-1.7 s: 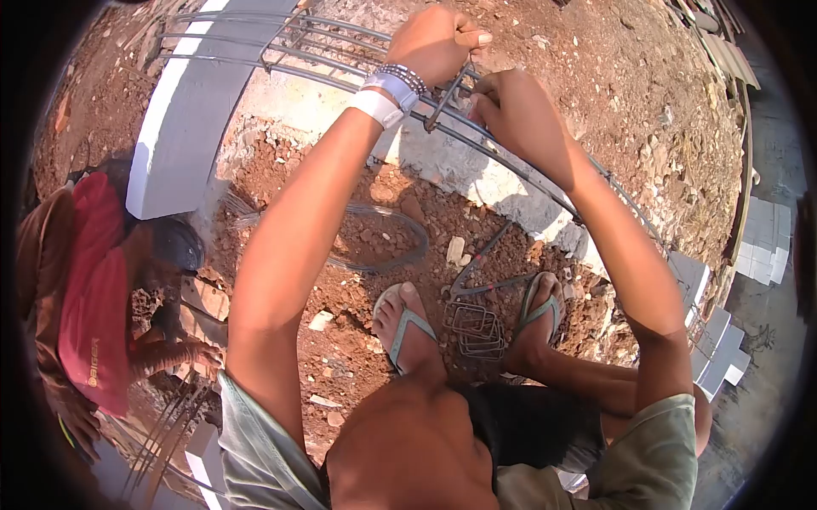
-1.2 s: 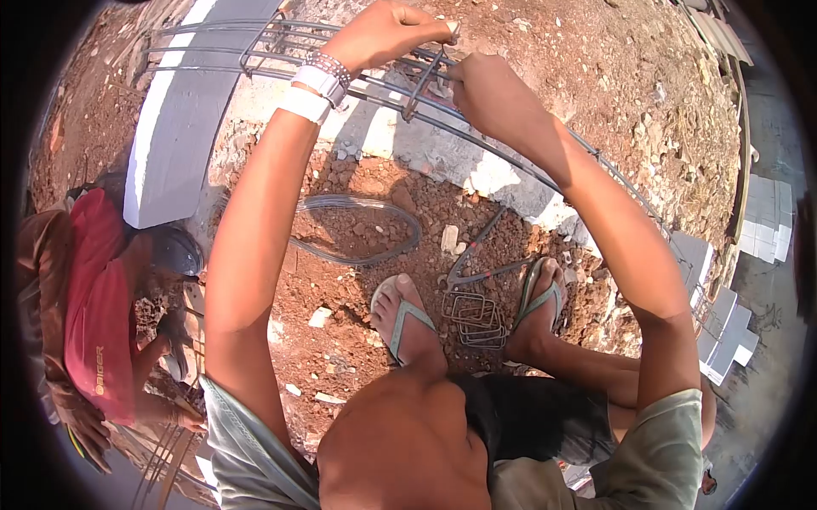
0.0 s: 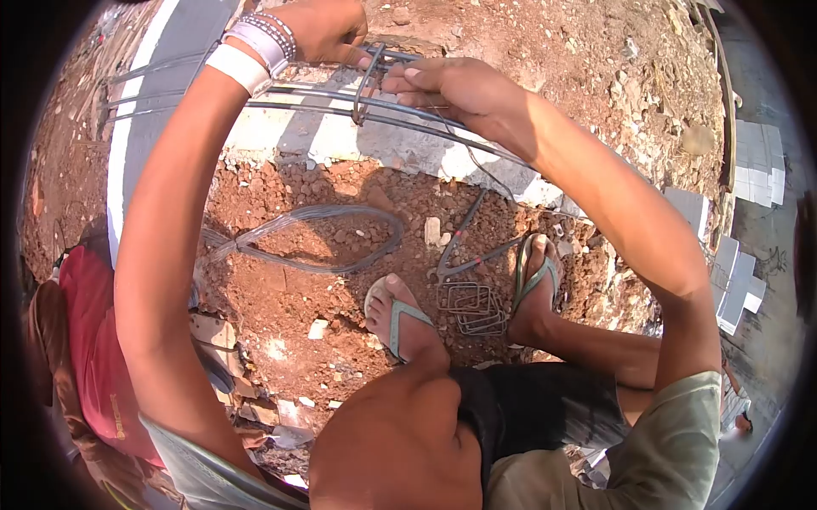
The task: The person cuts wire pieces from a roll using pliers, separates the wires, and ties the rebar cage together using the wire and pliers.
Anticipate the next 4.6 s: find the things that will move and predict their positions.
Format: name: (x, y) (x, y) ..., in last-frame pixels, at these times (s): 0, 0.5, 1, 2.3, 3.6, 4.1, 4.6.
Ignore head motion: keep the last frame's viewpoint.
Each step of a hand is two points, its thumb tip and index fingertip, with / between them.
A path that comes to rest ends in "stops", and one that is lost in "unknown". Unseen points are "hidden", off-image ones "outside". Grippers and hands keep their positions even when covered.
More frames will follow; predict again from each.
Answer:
thin piece of tie wire: (460, 138) hidden hidden (392, 62) hidden hidden hidden
left hand: (362, 59)/(344, 50) (341, 47)/(339, 35) (330, 48)/(321, 37) (385, 26)/(375, 41) unknown
right hand: (407, 75)/(394, 77) (386, 96)/(387, 101) (404, 117)/(402, 108) (399, 78)/(403, 85) unknown

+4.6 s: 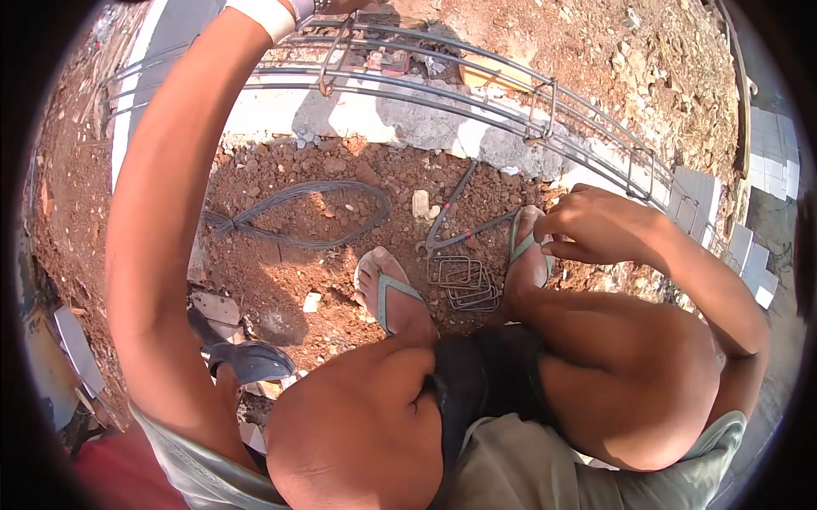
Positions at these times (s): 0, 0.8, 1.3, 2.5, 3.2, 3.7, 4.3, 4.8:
metal pliers: (451, 226) (451, 226) (459, 229) (460, 178) outside outside outside outside
thin piece of tie wire: hidden (354, 3) (359, 1) outside outside outside outside hidden

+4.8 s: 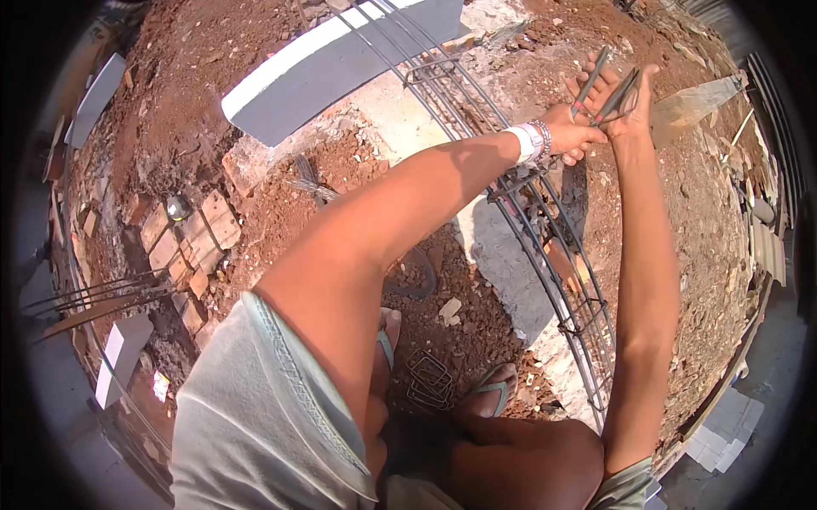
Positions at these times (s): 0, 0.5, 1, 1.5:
metal pliers: (600, 102) (609, 112) (618, 124) (628, 138)
left hand: (592, 132)/(577, 131) (624, 143)/(616, 157) (616, 160)/(600, 144) (637, 157)/(611, 159)
right hand: (643, 69)/(610, 76) (644, 97)/(629, 85) (634, 72)/(629, 88) (650, 77)/(655, 78)

